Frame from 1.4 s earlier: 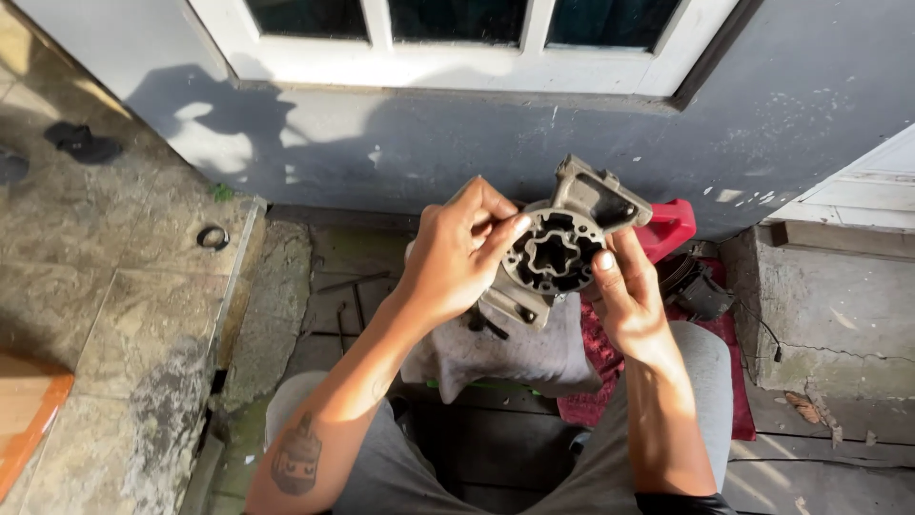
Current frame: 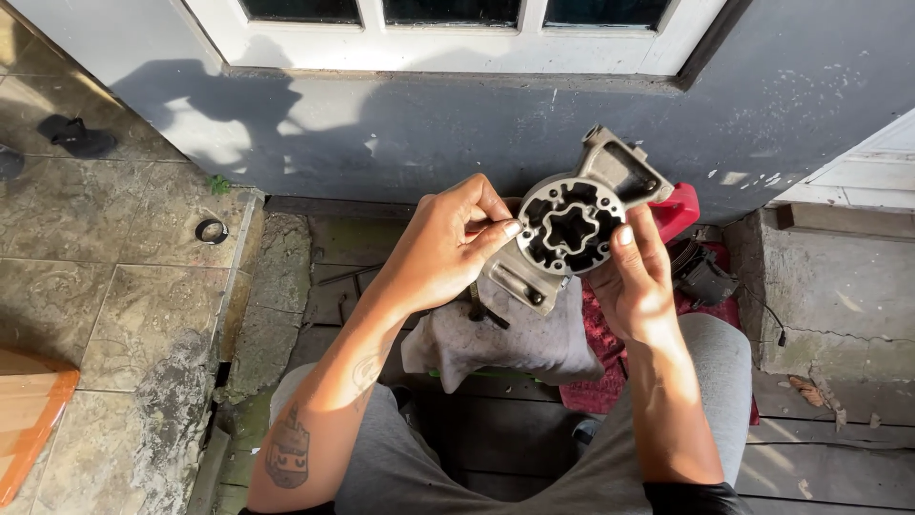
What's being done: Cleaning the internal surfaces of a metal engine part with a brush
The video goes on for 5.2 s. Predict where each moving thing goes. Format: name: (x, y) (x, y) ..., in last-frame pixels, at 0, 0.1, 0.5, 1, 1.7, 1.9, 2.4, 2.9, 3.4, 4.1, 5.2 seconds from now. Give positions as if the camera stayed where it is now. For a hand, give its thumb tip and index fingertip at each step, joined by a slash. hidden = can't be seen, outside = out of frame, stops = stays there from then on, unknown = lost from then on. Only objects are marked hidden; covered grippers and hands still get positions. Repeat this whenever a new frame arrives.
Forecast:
grey cast metal engine housing: (570, 226) (574, 221) (565, 222) (571, 218) (585, 233) (602, 215) (584, 223) (576, 234) (568, 232) stops
left hand: (508, 230)/(505, 226) (509, 226)/(506, 223) (513, 206)/(507, 208) (528, 190)/(518, 191) (518, 195)/(516, 199) (510, 191)/(509, 192) (524, 216)/(521, 214) (526, 210)/(521, 211) (523, 214)/(517, 213) (524, 232)/(519, 199) (522, 223)/(524, 208)
right hand: (620, 227)/(616, 178) (622, 229)/(622, 182) (610, 237)/(618, 190) (620, 235)/(637, 188) (626, 229)/(620, 200) (638, 222)/(626, 197) (623, 229)/(627, 189) (609, 237)/(627, 182) (605, 238)/(620, 186) (616, 234)/(626, 188) (614, 232)/(622, 191)

